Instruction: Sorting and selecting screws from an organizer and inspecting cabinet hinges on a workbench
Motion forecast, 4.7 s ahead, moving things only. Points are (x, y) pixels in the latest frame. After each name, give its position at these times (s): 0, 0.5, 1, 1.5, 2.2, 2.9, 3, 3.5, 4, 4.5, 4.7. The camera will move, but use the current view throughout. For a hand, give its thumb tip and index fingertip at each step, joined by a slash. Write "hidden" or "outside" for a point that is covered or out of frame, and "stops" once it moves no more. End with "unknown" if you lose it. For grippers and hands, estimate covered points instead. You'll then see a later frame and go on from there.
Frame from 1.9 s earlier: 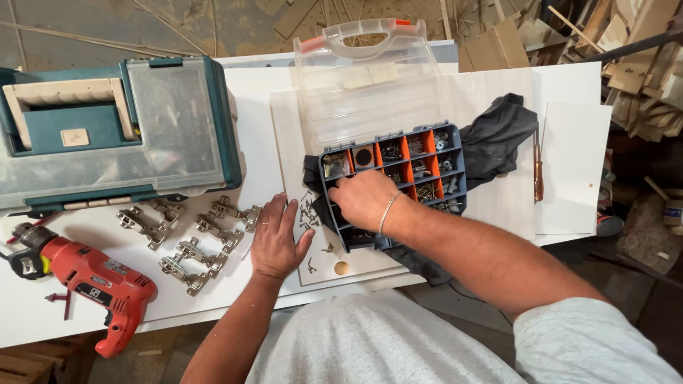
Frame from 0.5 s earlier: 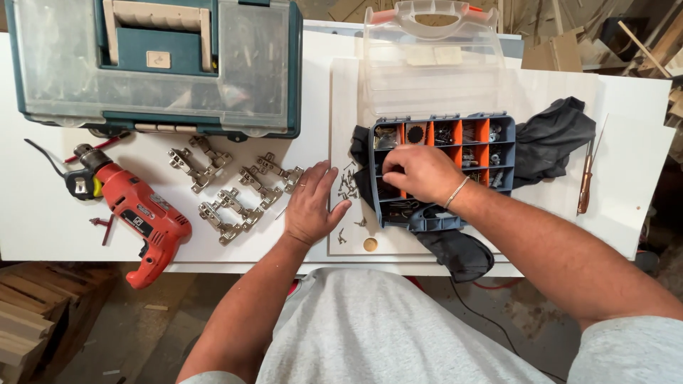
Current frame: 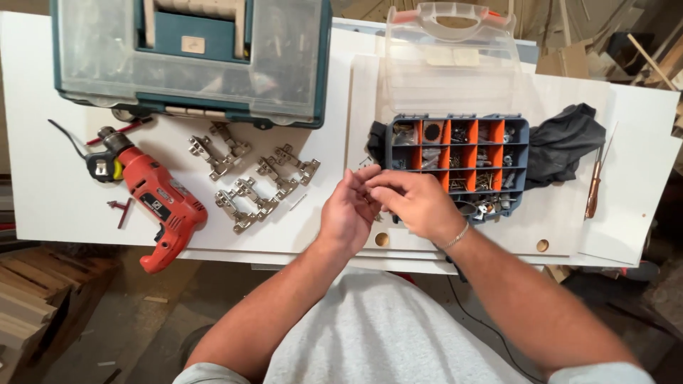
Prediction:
handful of small screws: (368, 193) hidden hidden hidden hidden hidden hidden hidden (343, 203) (353, 188) (353, 187)
left hand: (348, 174)/(376, 169) (332, 188)/(359, 183) (286, 216)/(309, 217) (274, 218)/(298, 220) (287, 218)/(309, 220) (286, 219)/(306, 226) (289, 219)/(307, 225) (311, 198)/(329, 209) (348, 175)/(365, 185) (356, 160)/(376, 169) (355, 159)/(375, 168)
right hand: (374, 189)/(367, 184) (415, 186)/(401, 164) (401, 175)/(400, 164) (399, 179)/(399, 169) (391, 181)/(402, 169) (398, 180)/(402, 174) (396, 179)/(396, 180) (389, 167)/(389, 174) (390, 165)/(393, 173) (392, 169)/(394, 168) (392, 166)/(393, 166)

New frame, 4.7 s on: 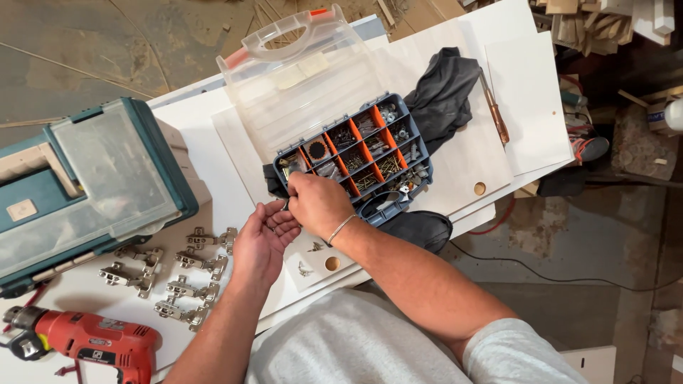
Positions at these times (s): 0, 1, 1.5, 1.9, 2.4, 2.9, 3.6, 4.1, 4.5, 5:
blue and orange screw organizer: (353, 157) (353, 157) (371, 156) (412, 132) (419, 130) stops
dark gray cloth: (442, 94) (442, 94) (448, 87) (472, 68) (435, 217) stops
handful of small screws: (274, 230) (274, 238) (266, 233) (273, 222) hidden hidden (313, 173) stops
left hand: (259, 207)/(283, 205) (256, 219)/(279, 215) (240, 214)/(268, 203) (224, 204)/(277, 188) (331, 170)/(327, 172) (335, 166)/(324, 170) (292, 234)/(260, 209) (295, 245)/(288, 240) (305, 248)/(303, 252) (298, 249)/(297, 253)
right hand: (293, 197)/(295, 196) (305, 217)/(301, 209) (358, 173)/(358, 168) (399, 149)/(398, 140) (353, 201)/(353, 199) (331, 225)/(330, 221) (310, 185)/(316, 172) (319, 206)/(331, 207) (338, 220)/(339, 217) (321, 224)/(319, 223)

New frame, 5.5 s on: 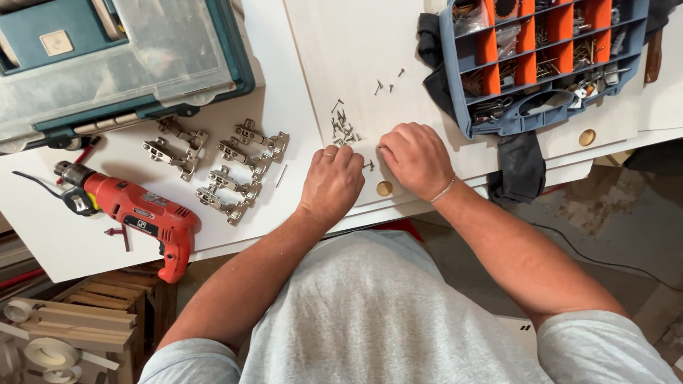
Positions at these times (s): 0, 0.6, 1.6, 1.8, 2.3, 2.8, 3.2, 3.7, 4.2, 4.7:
small metal screw: (379, 148) hidden (382, 163) (386, 169) (383, 171) (392, 154) stops
left hand: (355, 167)/(353, 170) (359, 166)/(356, 171) (370, 169)/(371, 155) (383, 177)/(385, 166) (383, 174)/(375, 166) (387, 155)/(383, 149) (393, 159)/(399, 151) (387, 158)/(393, 152) stops
right hand: (384, 146)/(384, 145) (407, 130)/(409, 132) (386, 159)/(385, 164) (390, 167)/(388, 172) (393, 170)/(389, 171) (401, 150)/(400, 155) (400, 154)/(399, 157) stops

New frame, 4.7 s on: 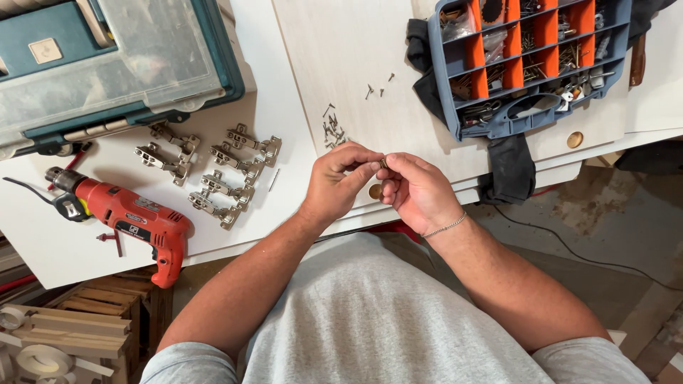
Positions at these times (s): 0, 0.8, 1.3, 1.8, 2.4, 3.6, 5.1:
small metal screw: (384, 162) (383, 162) (386, 171) (394, 199) (383, 158) hidden hidden
left hand: (379, 164)/(381, 156) (376, 164)/(382, 154) (381, 172)/(384, 165) (388, 197)/(381, 193) (362, 155)/(354, 153) (343, 172)/(333, 155) (372, 98)/(357, 49)
right hand: (390, 157)/(385, 163) (389, 156)/(384, 161) (388, 174)/(383, 168) (395, 202)/(393, 199) (386, 160)/(382, 156) (389, 153)/(390, 149) (391, 153)/(392, 155)

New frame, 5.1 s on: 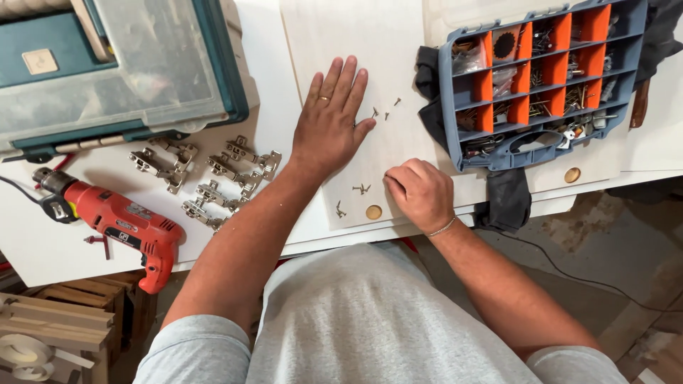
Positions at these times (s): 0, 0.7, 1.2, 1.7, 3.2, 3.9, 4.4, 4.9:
teal toolbox with clear lid: (112, 73) (112, 73) (112, 73) (112, 73) (99, 71) (98, 69) (106, 73) (110, 68)
brass-colored drill bit: hidden hidden hidden hidden (194, 78) outside (182, 77) hidden
left hand: (375, 120)/(364, 71) (381, 136)/(374, 83) (387, 134)/(381, 98) (61, 168)/outside outside outside outside outside
right hand: (391, 176)/(392, 179) (394, 177)/(394, 171) (378, 180)/(378, 172) (194, 162)/(147, 105) (201, 60)/(210, 57) outside (177, 38)/(195, 47) (96, 92)/(105, 76)

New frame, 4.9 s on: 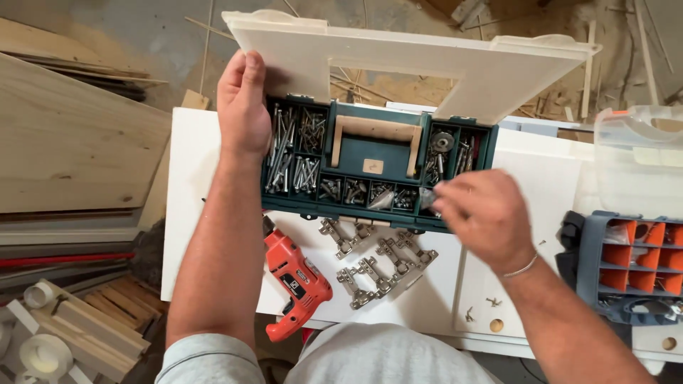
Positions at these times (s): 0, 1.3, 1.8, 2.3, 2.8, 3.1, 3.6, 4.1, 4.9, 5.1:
teal toolbox with clear lid: (376, 165) (390, 160) (377, 164) (378, 160) (379, 163) (378, 162) (377, 157) (381, 153) (386, 140) (383, 141)
left hand: (253, 56)/(274, 58) (288, 138)/(266, 83) (202, 123)/(212, 97) (346, 198)/(320, 144) (373, 221)/(390, 210) (353, 224)/(356, 212) (365, 141)/(344, 128) (312, 132)/(308, 105) (325, 89)/(307, 56) (324, 89)/(305, 56)
right hand: (433, 200)/(436, 189) (589, 77)/(552, 71) (551, 180)/(514, 178) (393, 206)/(426, 150) (472, 218)/(455, 170) (523, 233)/(500, 202) (481, 195)/(538, 156) (503, 149)/(532, 116) (512, 127)/(537, 82) (497, 116)/(516, 83)

